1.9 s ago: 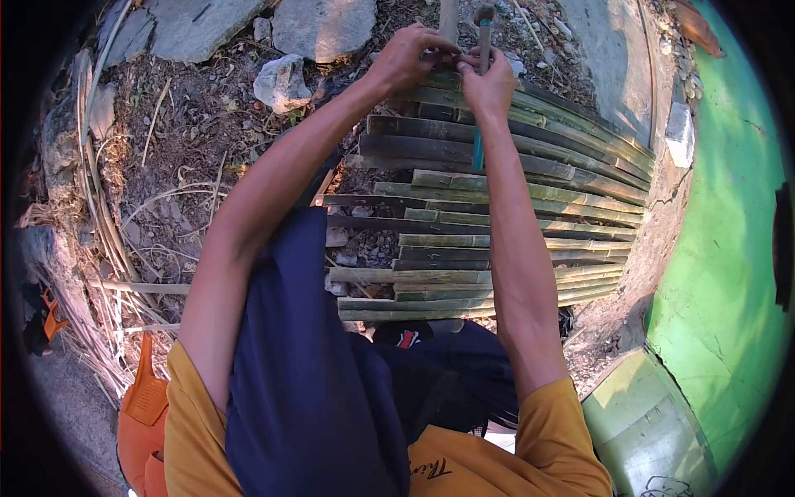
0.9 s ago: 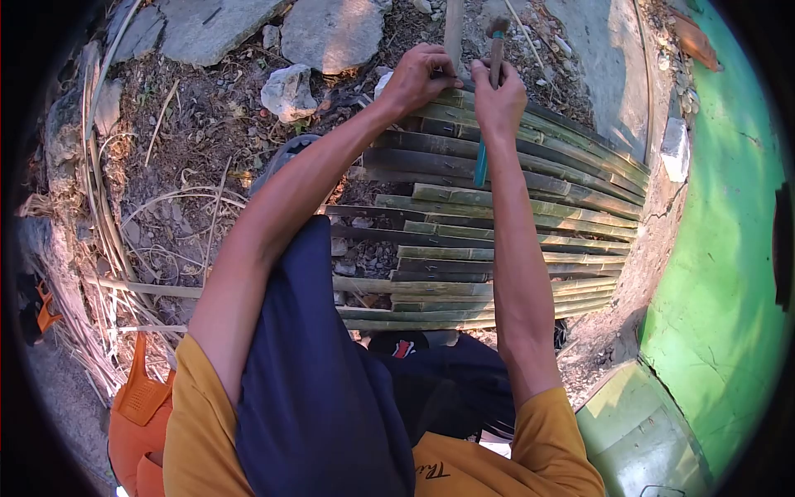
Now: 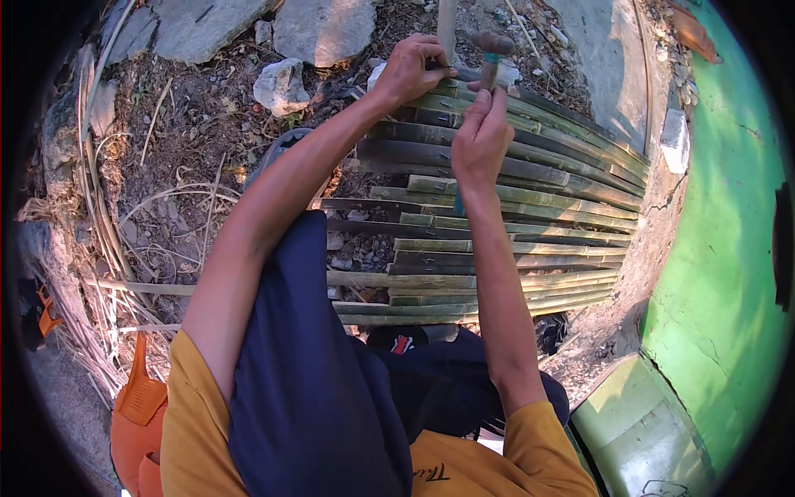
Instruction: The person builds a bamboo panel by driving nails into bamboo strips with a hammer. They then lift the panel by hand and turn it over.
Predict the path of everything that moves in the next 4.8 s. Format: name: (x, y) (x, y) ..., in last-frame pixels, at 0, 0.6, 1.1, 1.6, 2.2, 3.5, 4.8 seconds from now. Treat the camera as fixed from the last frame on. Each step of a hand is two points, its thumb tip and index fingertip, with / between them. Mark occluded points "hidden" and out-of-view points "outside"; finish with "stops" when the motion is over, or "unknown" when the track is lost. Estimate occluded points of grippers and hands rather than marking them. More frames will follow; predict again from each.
hammer with teal-wrapped handle: (484, 94) (498, 93) (482, 104) (462, 106) (479, 100) (464, 105) (493, 96)
right hand: (486, 86)/(473, 84) (491, 84)/(478, 88) (476, 96)/(464, 99) (467, 94)/(461, 97) (482, 89)/(474, 92) (463, 85)/(464, 98) (487, 79)/(481, 93)

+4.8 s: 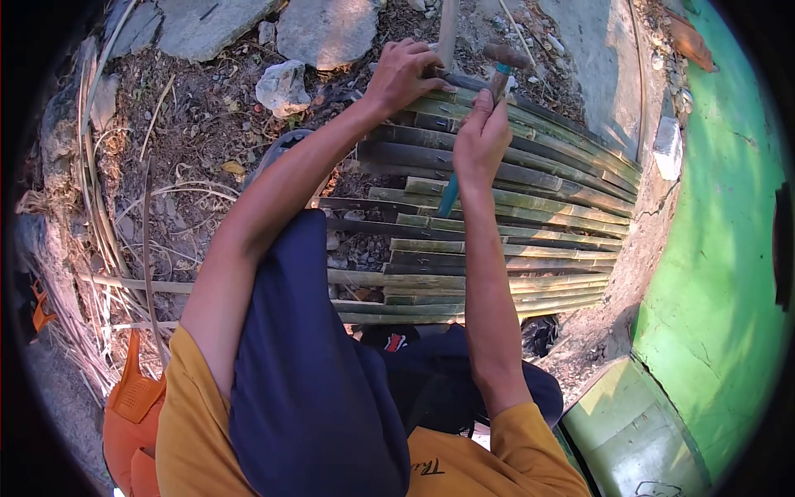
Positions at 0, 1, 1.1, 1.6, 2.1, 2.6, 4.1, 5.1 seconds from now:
hammer with teal-wrapped handle: (489, 103) (476, 105) (498, 96) (480, 112) (468, 115) (463, 107) (464, 119) (543, 103)
left hand: (448, 85)/(436, 69) (437, 136)/(427, 61) (439, 142)/(427, 63) unknown
right hand: (484, 87)/(478, 100) (473, 96)/(465, 95) (497, 85)/(488, 84) (475, 101)/(467, 104) (462, 105)/(466, 116) (454, 101)/(462, 107) (454, 107)/(459, 117) (521, 88)/(511, 91)

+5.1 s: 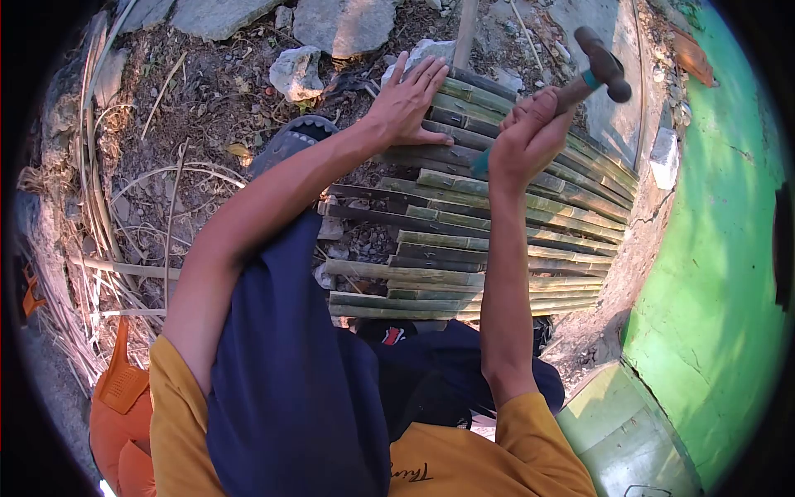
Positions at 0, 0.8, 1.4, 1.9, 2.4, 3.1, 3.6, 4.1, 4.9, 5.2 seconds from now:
hammer with teal-wrapped handle: (559, 103) (502, 117) (510, 84) (480, 118) (471, 116) (464, 123) (496, 124) (465, 116) (479, 122) (494, 113)
right hand: (540, 87)/(528, 90) (495, 112)/(495, 114) (505, 82)/(502, 79) (474, 119)/(478, 97) (466, 118)/(471, 95) (463, 116)/(466, 109) (483, 116)/(489, 110) (459, 110)/(468, 106) (470, 109)/(473, 114) (489, 99)/(485, 101)

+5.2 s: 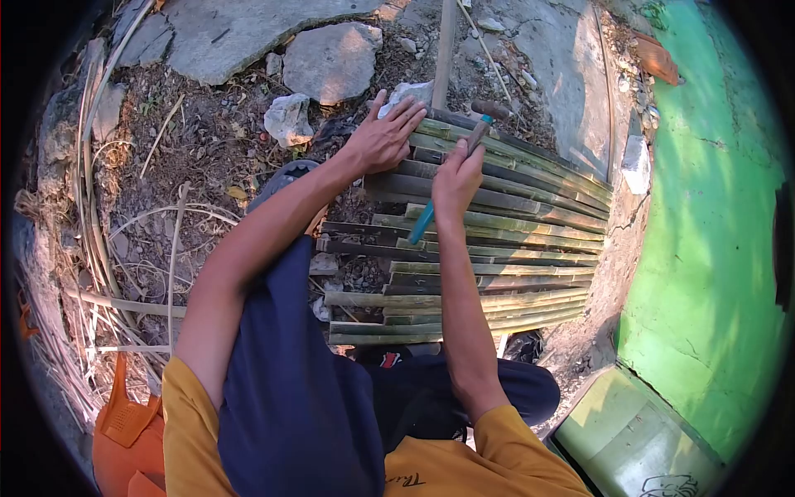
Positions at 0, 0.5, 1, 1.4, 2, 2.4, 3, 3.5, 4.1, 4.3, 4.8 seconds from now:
hammer with teal-wrapped handle: (467, 149) (452, 131) (445, 141) (453, 149) (474, 155) (474, 155) (479, 150) (483, 149) (486, 126) (464, 118) (453, 115)
panel of bamboo strips: (482, 232) (482, 232) (482, 232) (482, 232) (482, 232) (482, 232) (482, 232) (482, 232) (482, 232) (478, 223) (467, 223)
right hand: (462, 138)/(459, 139) (445, 135)/(449, 123) (439, 144)/(447, 125) (451, 146)/(457, 131) (472, 158)/(472, 138) (473, 158)/(468, 137) (478, 154)/(478, 137) (476, 132)/(482, 132) (475, 123)/(485, 114) (455, 120)/(465, 109) (446, 110)/(455, 103)

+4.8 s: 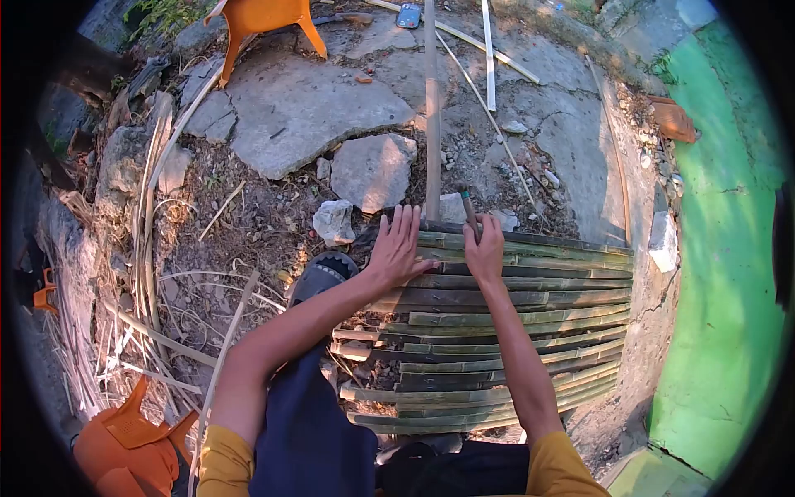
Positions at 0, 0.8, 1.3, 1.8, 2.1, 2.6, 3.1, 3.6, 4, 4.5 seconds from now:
hammer with teal-wrapped handle: (475, 226) (485, 244) (466, 249) (463, 244) (458, 249) (479, 229) (486, 242) (557, 420) (520, 440) (508, 262)
panel of bamboo strips: (496, 321) (496, 321) (496, 321) (496, 321) (496, 321) (496, 321) (496, 321) (515, 318) (516, 320) (491, 320)
right hand: (468, 222)/(476, 215) (476, 244)/(479, 234) (464, 253)/(469, 254) (459, 245)/(467, 245) (461, 241)/(469, 243) (465, 235)/(472, 236) (479, 245)/(487, 246) (557, 416)/(550, 418) (517, 441)/(511, 440) (506, 268)/(501, 264)

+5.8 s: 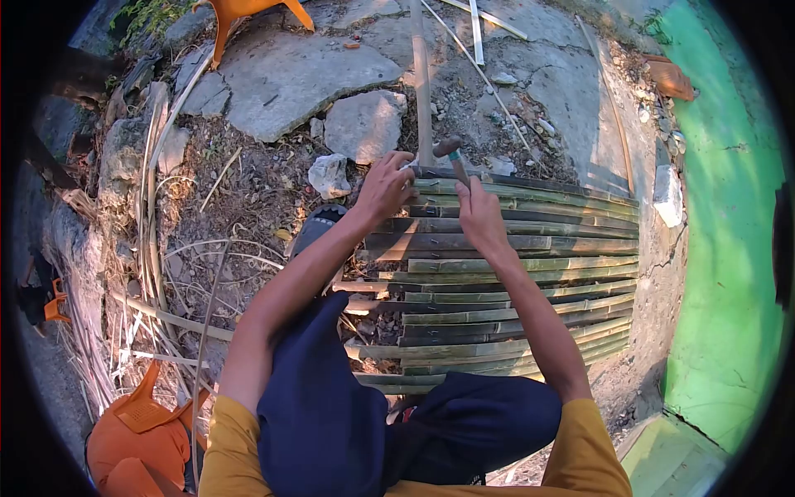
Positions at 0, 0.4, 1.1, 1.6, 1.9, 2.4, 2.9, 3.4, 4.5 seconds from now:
hammer with teal-wrapped handle: (463, 179) (472, 171) (456, 185) (458, 204) (491, 225) (458, 261) (455, 277) (460, 289) (464, 328)
left hand: (413, 189)/(412, 175) (417, 186)/(416, 163) (416, 188)/(413, 163) (412, 191)/(411, 165) (426, 265)/(416, 190) (417, 269)/(412, 189) (409, 292)/(419, 218) (415, 282)/(421, 217) (441, 314)/(422, 283)
right hand: (459, 182)/(468, 192) (470, 171)/(472, 181) (450, 183)/(460, 189) (454, 202)/(462, 209) (482, 227)/(481, 226) (457, 258)/(464, 257) (455, 283)/(464, 280) (455, 294)/(461, 293) (462, 332)/(461, 328)

